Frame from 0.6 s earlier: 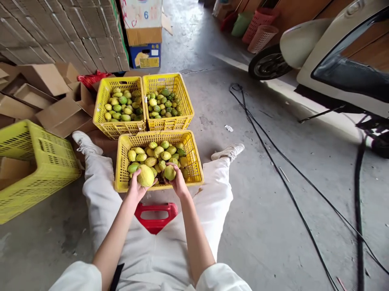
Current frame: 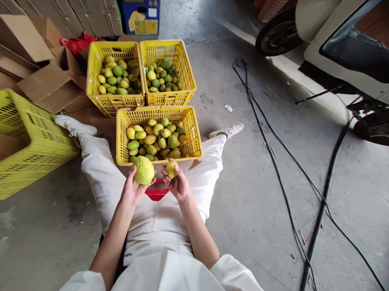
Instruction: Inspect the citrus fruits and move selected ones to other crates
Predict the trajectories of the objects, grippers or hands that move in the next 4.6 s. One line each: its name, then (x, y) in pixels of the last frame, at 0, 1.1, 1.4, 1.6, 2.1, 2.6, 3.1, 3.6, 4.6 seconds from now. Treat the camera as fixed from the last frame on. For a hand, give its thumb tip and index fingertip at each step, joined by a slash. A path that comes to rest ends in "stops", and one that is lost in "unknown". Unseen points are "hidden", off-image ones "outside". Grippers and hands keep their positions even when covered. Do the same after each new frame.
right hand: (174, 167)/(172, 161) (176, 171)/(168, 161) (175, 173)/(167, 165) (178, 172)/(167, 166) (182, 167)/(173, 156) (178, 164)/(171, 158) (172, 163)/(169, 157) (181, 163)/(173, 154) (179, 161)/(172, 158)

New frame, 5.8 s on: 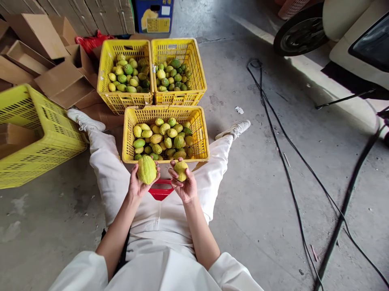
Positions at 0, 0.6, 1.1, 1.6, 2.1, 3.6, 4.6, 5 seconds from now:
large yellow-green lemon: (146, 170) (142, 171) (146, 166) (149, 168) (144, 175) (145, 182) (149, 174) (149, 174)
left hand: (139, 161)/(150, 156) (134, 163)/(145, 156) (137, 164)/(147, 153) (133, 160)/(149, 153) (134, 167)/(145, 155) (139, 159)/(152, 168) (139, 161)/(152, 158) (139, 159)/(154, 160)

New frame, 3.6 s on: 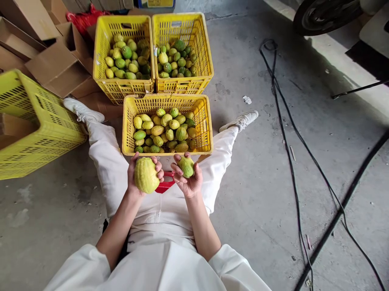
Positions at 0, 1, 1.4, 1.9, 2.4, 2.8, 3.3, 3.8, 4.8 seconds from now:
large yellow-green lemon: (146, 175) (150, 167) (149, 167) (145, 172) (148, 169) (144, 166) (145, 165) (146, 166) (138, 44)
small yellow-green lemon: (187, 167) (178, 162) (187, 167) (186, 170) (182, 163) (177, 169) (186, 48) hidden hidden
left hand: (139, 152)/(152, 162) (138, 154)/(152, 151) (139, 152)/(155, 153) (142, 154)/(155, 156) (137, 156)/(151, 152) (139, 158)/(144, 156) (139, 160)/(142, 159) (141, 161)/(144, 159) (147, 133)/(146, 133)
right hand: (196, 163)/(188, 157) (187, 161)/(181, 150) (194, 158)/(188, 154) (192, 166)/(187, 158) (190, 161)/(186, 148) (178, 163)/(178, 162) (204, 75)/(190, 67) (168, 151)/(169, 157) (170, 149)/(172, 155)

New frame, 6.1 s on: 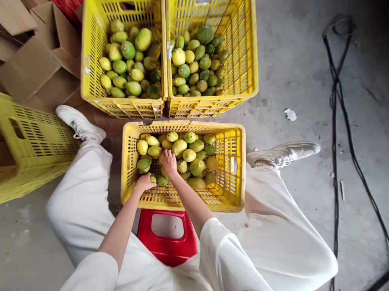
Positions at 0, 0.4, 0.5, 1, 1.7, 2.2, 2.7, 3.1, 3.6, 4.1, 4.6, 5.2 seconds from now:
bumpy green-yellow lemon: (152, 179) (152, 176) (152, 180) (138, 224) (142, 269) (150, 273) (150, 268) (144, 262) (146, 270) outside outside outside
large yellow lemon: (164, 159) (165, 166) (172, 170) (213, 232) (216, 290) (216, 287) outside (209, 282) (207, 287) (203, 275) (206, 282) (212, 283)
left hand: (156, 185)/(152, 176) (155, 181)/(153, 172) (157, 184)/(155, 175) (132, 215)/(141, 209) (132, 261)/(144, 251) (142, 277)/(152, 246) (137, 274)/(148, 244) (130, 261)/(143, 244) (129, 269)/(145, 248) outside/(159, 267) outside/(146, 276) outside/(149, 280)
right hand: (165, 157)/(161, 153) (164, 174)/(168, 161) (168, 175)/(173, 164) (240, 246)/(202, 204) outside/(211, 255) outside/(214, 246) outside/(221, 260) outside/(217, 253) outside/(207, 257) outside/(203, 242) (227, 280)/(201, 250) (226, 269)/(201, 246)

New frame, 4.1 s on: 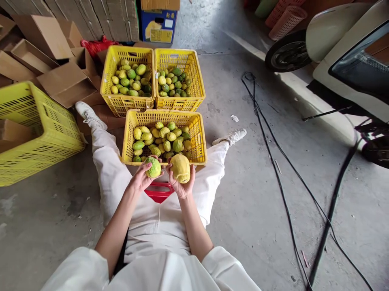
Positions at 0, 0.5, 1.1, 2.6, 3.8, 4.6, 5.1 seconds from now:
left hand: (152, 162)/(155, 158) (148, 161)/(149, 157) (147, 159)/(151, 157) (141, 159)/(150, 152) (149, 161)/(156, 155) (148, 161)/(157, 153) (148, 160)/(157, 157)

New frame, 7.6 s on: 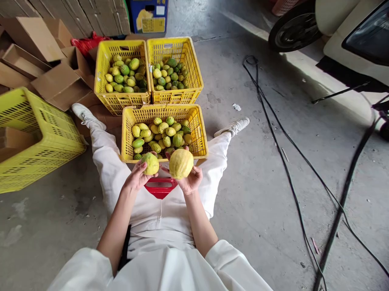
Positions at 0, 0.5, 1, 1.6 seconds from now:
bumpy green-yellow lemon: (150, 164) (159, 166) (154, 168) (156, 167)
large yellow lemon: (181, 163) (179, 164) (170, 162) (171, 162)
left hand: (149, 163)/(153, 154) (154, 168)/(159, 155) (151, 162)/(156, 157) (159, 165)/(157, 160)
right hand: (191, 164)/(185, 148) (190, 160)/(180, 151) (176, 163)/(175, 150) (176, 158)/(173, 156)

